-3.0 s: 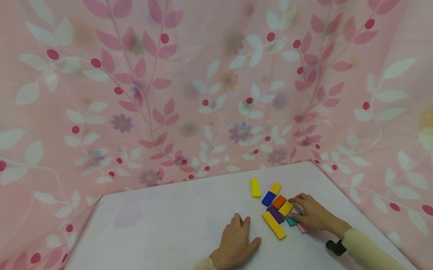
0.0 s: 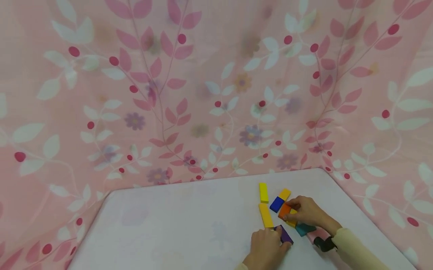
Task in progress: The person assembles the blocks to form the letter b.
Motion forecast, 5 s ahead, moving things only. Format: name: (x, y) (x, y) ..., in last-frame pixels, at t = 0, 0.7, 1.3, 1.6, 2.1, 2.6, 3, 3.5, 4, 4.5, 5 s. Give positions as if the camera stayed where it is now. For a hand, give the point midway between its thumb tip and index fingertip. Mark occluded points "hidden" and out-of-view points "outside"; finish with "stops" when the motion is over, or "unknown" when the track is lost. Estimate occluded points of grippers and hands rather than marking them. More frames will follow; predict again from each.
purple block: (285, 235) (265, 252) (251, 254) (245, 255) (242, 255) (234, 250) (229, 246) (227, 245) (226, 245) (227, 248) (227, 249)
orange block: (284, 211) (282, 220) (270, 232) (261, 231) (246, 227) (232, 224) (226, 225) (224, 225) (224, 224) (224, 228) (223, 229)
left hand: (287, 241) (268, 258) (252, 259) (245, 260) (242, 260) (235, 253) (229, 250) (227, 248) (224, 248) (225, 251) (225, 252)
right hand: (284, 213) (281, 223) (268, 233) (260, 233) (246, 229) (230, 226) (223, 226) (223, 225) (222, 225) (222, 229) (221, 231)

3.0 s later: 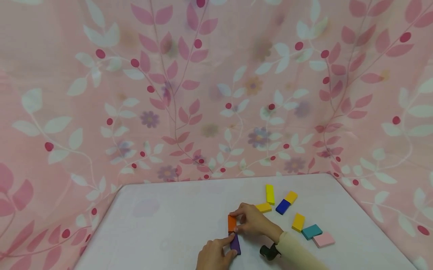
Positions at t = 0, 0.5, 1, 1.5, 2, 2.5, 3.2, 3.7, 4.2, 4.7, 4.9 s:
long golden-yellow block: (262, 208) (262, 208) (262, 208) (262, 208) (262, 208) (262, 208) (262, 208) (262, 208) (258, 206) (254, 207) (250, 206)
left hand: (235, 247) (232, 246) (230, 245) (230, 248) (231, 249) (229, 240) (235, 241) stops
right hand: (230, 224) (229, 223) (228, 223) (228, 226) (227, 228) (228, 228) (227, 228) (254, 197) (260, 208) (254, 209) (251, 207)

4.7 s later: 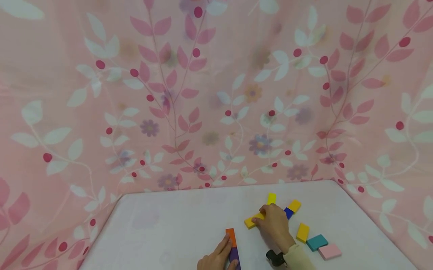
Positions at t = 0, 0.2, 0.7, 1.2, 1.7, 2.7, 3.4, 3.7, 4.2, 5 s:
long golden-yellow block: (254, 220) (251, 219) (241, 213) (229, 214) stops
right hand: (256, 218) (253, 217) (243, 210) (228, 211) (225, 213) (224, 213) (225, 212) (230, 208) (264, 201) (267, 201)

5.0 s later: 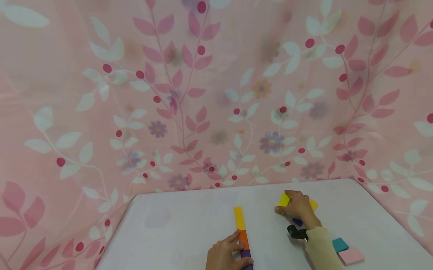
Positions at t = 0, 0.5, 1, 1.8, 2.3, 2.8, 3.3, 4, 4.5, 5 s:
lemon-yellow block: (283, 201) (283, 202) (283, 201) (273, 205) (273, 206) (273, 206) (273, 206) (271, 205) (266, 203) (251, 197)
short golden-yellow block: (313, 205) (313, 205) (313, 205) (313, 205) (313, 205) (312, 206) (305, 210) (300, 209) (295, 208) (295, 208)
right hand: (280, 201) (279, 202) (278, 202) (268, 206) (288, 195) (307, 202) (299, 209) (272, 204) (267, 202) (250, 195)

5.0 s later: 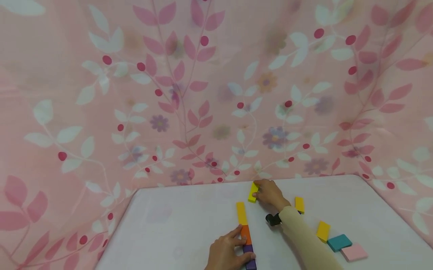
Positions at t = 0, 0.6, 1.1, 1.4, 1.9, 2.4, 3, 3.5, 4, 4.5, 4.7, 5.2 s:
lemon-yellow block: (254, 192) (241, 192) stops
dark blue block: (303, 218) (303, 218) (303, 218) (303, 218) (303, 218) (303, 218) (299, 224) (297, 226) (291, 226) (284, 232) (279, 232) (272, 230)
right hand: (253, 191) (241, 190) (240, 191) (239, 191) (242, 189) (278, 201) (292, 212) (292, 216) (284, 218) (279, 226) (275, 227) (269, 226)

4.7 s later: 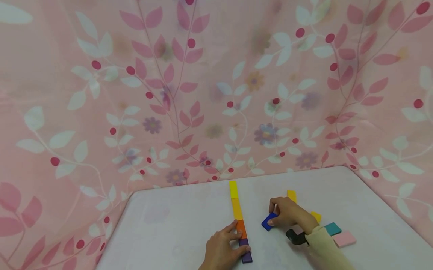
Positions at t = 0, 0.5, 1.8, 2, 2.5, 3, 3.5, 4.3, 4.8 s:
dark blue block: (269, 221) (263, 220) (249, 206) stops
right hand: (269, 220) (263, 219) (250, 205) (249, 205) (250, 205) (249, 205) (249, 206) (250, 201) (264, 195)

